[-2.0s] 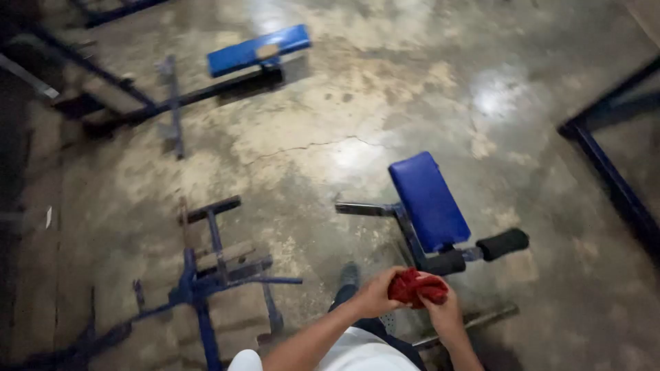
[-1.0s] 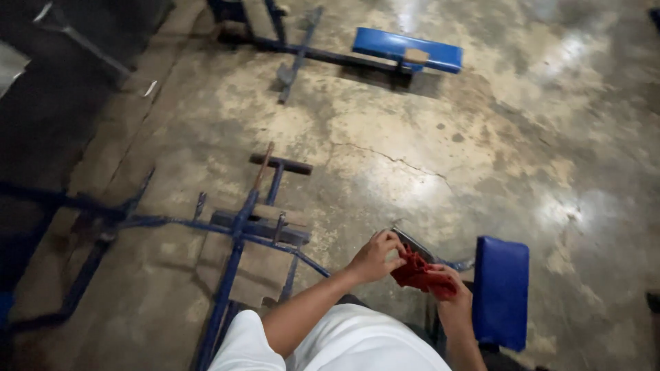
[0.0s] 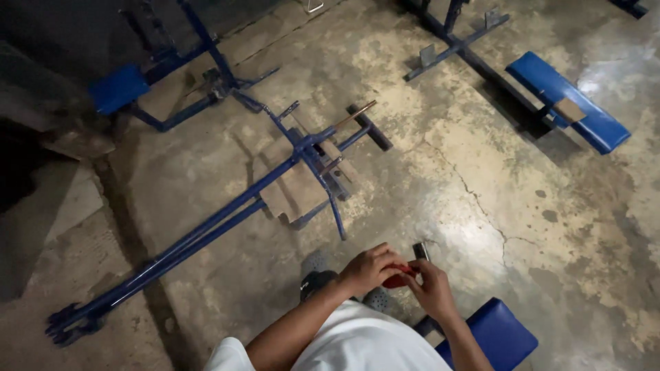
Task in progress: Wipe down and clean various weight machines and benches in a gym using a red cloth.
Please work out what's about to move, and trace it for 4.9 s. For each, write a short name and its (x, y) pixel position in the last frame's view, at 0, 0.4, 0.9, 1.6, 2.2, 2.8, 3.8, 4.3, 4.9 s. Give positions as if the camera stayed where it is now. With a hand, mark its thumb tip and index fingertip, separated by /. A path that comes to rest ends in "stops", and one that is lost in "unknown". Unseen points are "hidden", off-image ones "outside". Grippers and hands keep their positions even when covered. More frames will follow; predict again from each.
red cloth: (398, 275) (378, 276) (356, 294) (362, 264) (293, 248) (177, 227) (9, 187) outside outside
left hand: (399, 271)/(402, 265) (369, 268)/(373, 265) (347, 266)/(348, 257) (360, 304)/(349, 270) (287, 267)/(281, 256) (182, 244)/(178, 239) (3, 208)/(7, 206) outside outside
right hand: (405, 276)/(410, 267) (386, 278)/(388, 276) (369, 276)/(370, 276) (363, 268)/(369, 257) (292, 244)/(295, 235) (183, 221)/(184, 211) (2, 186)/(8, 181) outside outside

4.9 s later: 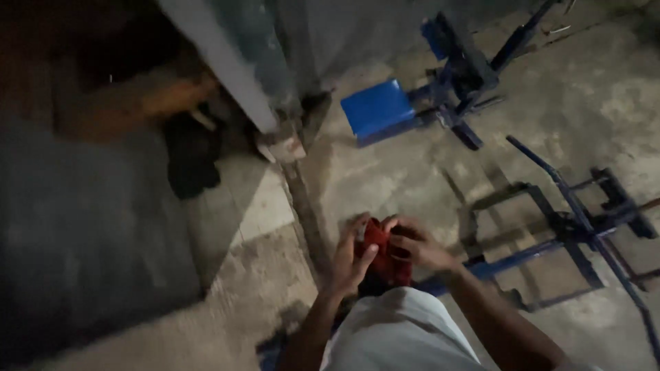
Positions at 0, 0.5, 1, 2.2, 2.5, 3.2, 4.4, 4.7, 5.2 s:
red cloth: (384, 253) (357, 118) (374, 110) (374, 89) (395, 106) (406, 75) (402, 108) (381, 97) (369, 89)
left hand: (375, 248)/(366, 220) (353, 127)/(355, 125) (379, 110)/(381, 104) (371, 96)/(386, 85) (383, 98)/(390, 92) (403, 48)/(401, 54) (399, 85)/(413, 97) (383, 84)/(393, 86) (364, 81)/(368, 83)
right hand: (393, 237)/(388, 233) (356, 133)/(362, 131) (351, 128)/(363, 128) (373, 96)/(378, 100) (417, 113)/(414, 117) (433, 97)/(436, 99) (403, 118)/(410, 120) (391, 104)/(398, 99) (384, 98)/(388, 97)

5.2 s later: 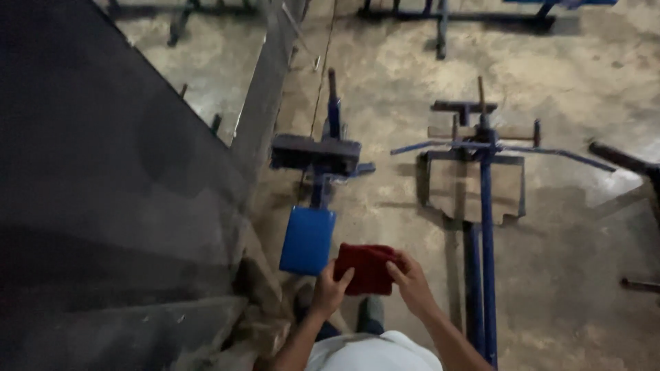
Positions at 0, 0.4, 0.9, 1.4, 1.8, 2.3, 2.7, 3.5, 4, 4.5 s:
red cloth: (365, 269) (359, 289) (332, 260) (333, 255) (328, 237) (328, 234) (307, 219) (339, 231) (341, 223) (345, 266)
left hand: (352, 269)/(351, 263) (345, 284)/(343, 279) (318, 272)/(303, 262) (316, 277)/(299, 267) (304, 258)/(293, 249) (294, 255)/(290, 248) stops
right hand: (389, 262)/(385, 255) (382, 283)/(379, 277) (358, 267)/(369, 253) (337, 277)/(341, 254) (321, 252)/(323, 229) (323, 253)/(318, 232) (291, 234)/(294, 215) (336, 233)/(350, 224) (339, 222)/(351, 215) (345, 263)/(347, 260)

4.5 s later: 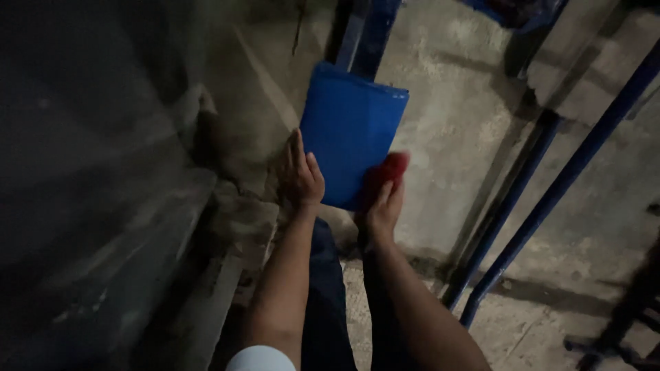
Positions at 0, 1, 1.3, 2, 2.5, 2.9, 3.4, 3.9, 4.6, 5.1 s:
red cloth: (384, 177) (349, 164) (359, 90) (316, 173) (349, 110) (341, 200) (333, 180) (403, 187) (399, 193) (394, 199)
left hand: (308, 151)/(297, 129) (342, 169)/(333, 148) (367, 91)/(333, 69) (326, 175)/(314, 181) (354, 113)/(333, 111) (352, 196)/(345, 196) (342, 185)/(308, 185) (376, 159)/(374, 133) (383, 154)/(378, 127) (384, 151)/(378, 123)
right hand: (386, 177)/(387, 163) (407, 91)/(415, 75) (385, 89)/(394, 66) (378, 89)/(392, 66) (385, 93)/(397, 71) (384, 94)/(396, 73) (388, 108)/(403, 83) (416, 170)/(427, 156) (428, 168)/(426, 161) (420, 188)/(411, 181)

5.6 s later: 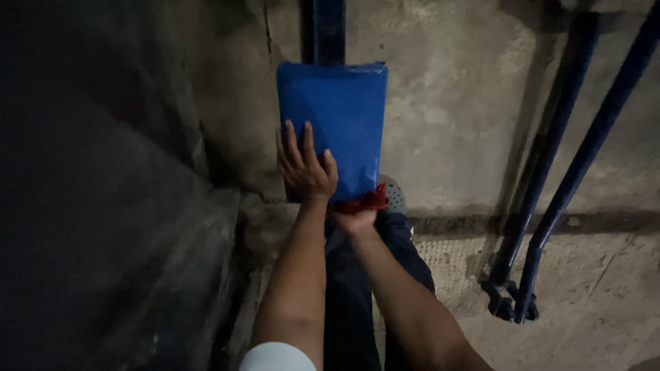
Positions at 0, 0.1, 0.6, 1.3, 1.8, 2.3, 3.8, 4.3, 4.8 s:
red cloth: (363, 201) (351, 198) (364, 203) outside outside outside outside outside outside
left hand: (323, 146)/(305, 120) (323, 148)/(305, 122) (318, 152)/(302, 124) outside outside outside outside outside outside
right hand: (374, 182)/(343, 168) (362, 188)/(330, 171) (382, 191)/(364, 182) outside outside outside outside outside outside

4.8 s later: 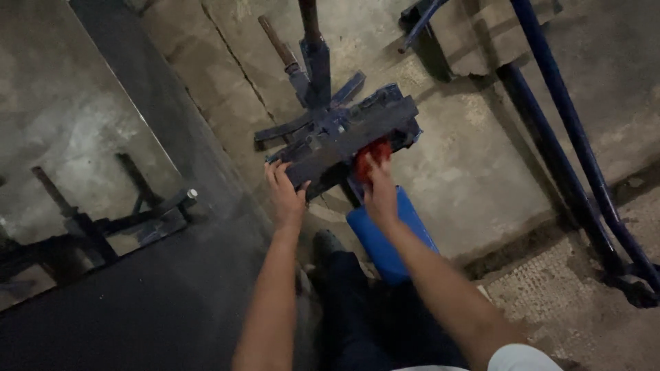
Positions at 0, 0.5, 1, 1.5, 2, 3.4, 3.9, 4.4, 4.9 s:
red cloth: (372, 160) (397, 139) (388, 171) (263, 180) (278, 150) (301, 133) (342, 123) (368, 166) hidden
left hand: (306, 181)/(290, 164) (305, 181)/(290, 161) (318, 193)/(289, 181) (258, 185)/(245, 175) (271, 155)/(264, 144) (296, 129)/(298, 121) (326, 99)/(335, 90) (325, 108)/(314, 101) (323, 106)/(312, 103)
right hand: (374, 176)/(384, 159) (380, 158)/(392, 142) (387, 184)/(392, 178) (346, 140)/(348, 130) (320, 121)/(330, 114) (332, 118)/(332, 100) (358, 128)/(356, 111) (378, 172)/(376, 159) (355, 155)/(354, 148)

